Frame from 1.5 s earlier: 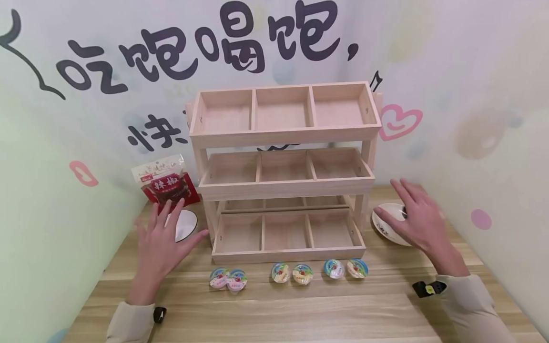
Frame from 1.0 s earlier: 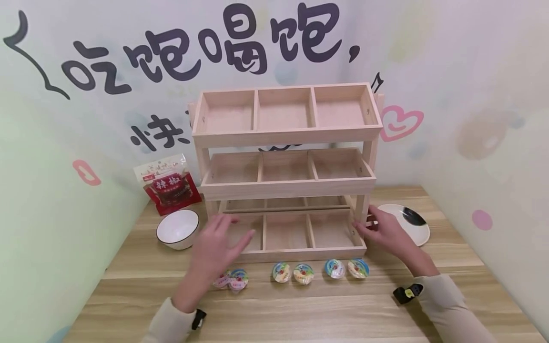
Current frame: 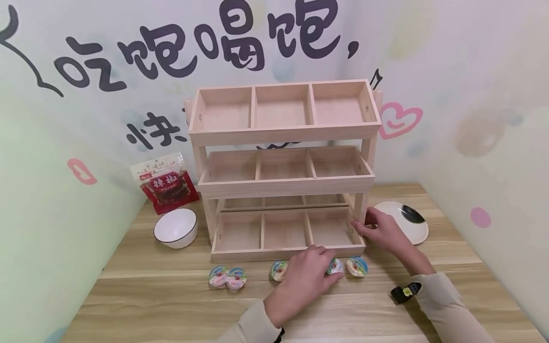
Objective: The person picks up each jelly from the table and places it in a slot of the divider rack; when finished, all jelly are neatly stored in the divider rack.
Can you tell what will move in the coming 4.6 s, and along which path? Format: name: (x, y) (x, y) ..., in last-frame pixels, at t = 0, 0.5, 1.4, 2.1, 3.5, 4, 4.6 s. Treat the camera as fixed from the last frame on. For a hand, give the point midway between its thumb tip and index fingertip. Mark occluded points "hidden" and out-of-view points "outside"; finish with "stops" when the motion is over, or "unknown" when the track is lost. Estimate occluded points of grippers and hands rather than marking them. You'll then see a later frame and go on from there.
pale purple jelly cup: (336, 268) (336, 269) (332, 274) (332, 257) (321, 233) stops
left hand: (336, 268) (340, 269) (338, 275) (341, 258) (321, 236) stops

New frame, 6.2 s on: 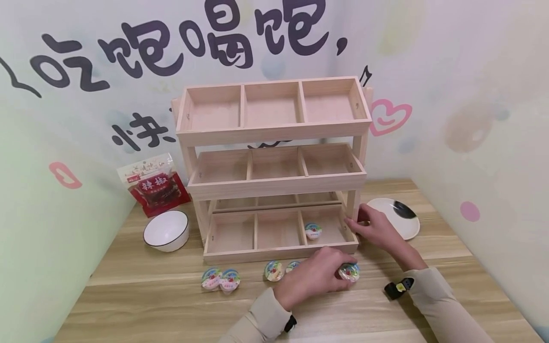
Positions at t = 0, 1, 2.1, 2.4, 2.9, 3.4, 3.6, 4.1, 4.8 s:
orange jelly cup: (349, 272) (333, 226) stops
left hand: (354, 273) (336, 230) (333, 233) (333, 233) (324, 225) (303, 261) (300, 269) stops

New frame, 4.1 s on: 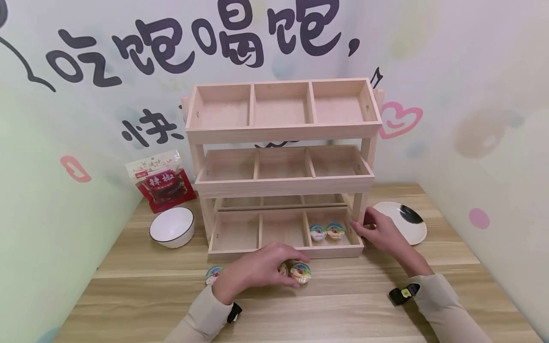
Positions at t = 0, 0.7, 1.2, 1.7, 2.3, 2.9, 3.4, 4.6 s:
orange jelly cup: (300, 272) (302, 270) (296, 240) (296, 234) stops
left hand: (303, 275) (306, 274) (301, 245) (300, 237) (303, 237) (292, 238) (285, 271) (288, 279)

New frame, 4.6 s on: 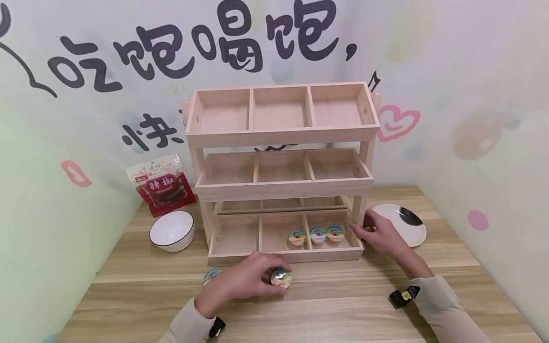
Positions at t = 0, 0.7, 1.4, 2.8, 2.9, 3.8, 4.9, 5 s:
orange jelly cup: (280, 278) (281, 279) (283, 275) (278, 241) stops
left hand: (288, 282) (288, 283) (291, 277) (283, 238) (283, 238) (286, 242) (253, 261) (251, 264)

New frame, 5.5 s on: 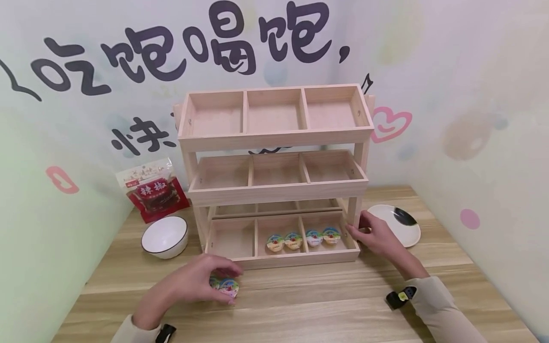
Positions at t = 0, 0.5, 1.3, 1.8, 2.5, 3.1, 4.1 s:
pink jelly cup: (228, 288) (227, 289) (232, 283) (239, 262) (240, 241) (245, 246) (245, 246)
left hand: (238, 288) (235, 292) (240, 287) (247, 260) (247, 242) (251, 246) (248, 242)

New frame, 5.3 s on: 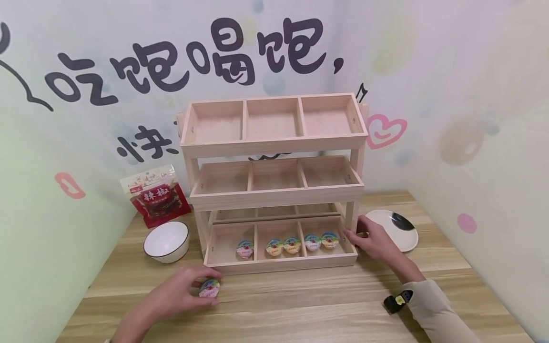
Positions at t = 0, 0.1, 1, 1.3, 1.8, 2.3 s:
pink jelly cup: (209, 289) (210, 288) (225, 254) (230, 247) (228, 247) (226, 251)
left hand: (221, 289) (221, 290) (233, 253) (238, 246) (236, 244) (233, 250)

